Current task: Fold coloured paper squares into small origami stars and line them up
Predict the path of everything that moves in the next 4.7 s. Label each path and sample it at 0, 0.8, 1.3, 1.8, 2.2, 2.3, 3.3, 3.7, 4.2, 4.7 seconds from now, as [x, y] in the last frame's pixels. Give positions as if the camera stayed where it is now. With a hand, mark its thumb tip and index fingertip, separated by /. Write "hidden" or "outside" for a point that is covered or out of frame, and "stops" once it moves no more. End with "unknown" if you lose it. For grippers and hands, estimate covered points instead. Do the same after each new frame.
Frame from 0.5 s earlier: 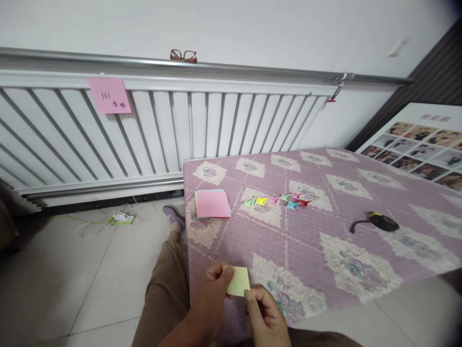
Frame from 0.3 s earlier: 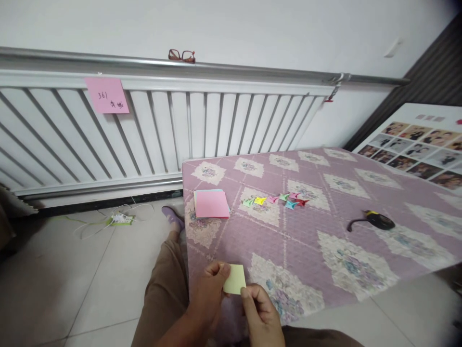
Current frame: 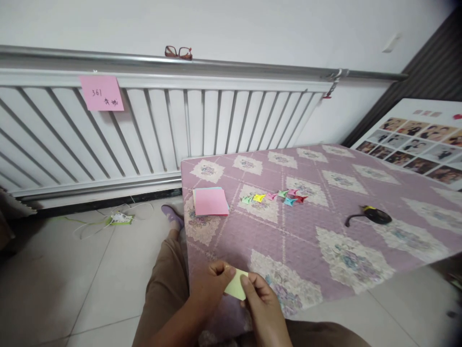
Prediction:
pale yellow paper square: [236, 284] [235, 283] [237, 277] [237, 275] [235, 295] [235, 295] [230, 286] stops
left hand: [237, 266]/[230, 279] [237, 267]/[231, 279] [235, 262]/[231, 273] [233, 260]/[232, 270] [237, 283]/[233, 291] [237, 283]/[235, 291] [222, 281]/[226, 277] [220, 279]/[225, 278] [219, 281]/[224, 277] [222, 280]/[222, 281]
right hand: [242, 276]/[241, 287] [236, 280]/[234, 287] [228, 283]/[226, 283] [226, 281]/[222, 283] [243, 285]/[241, 277] [243, 286]/[240, 282] [239, 285]/[235, 281] [239, 285]/[237, 284] stops

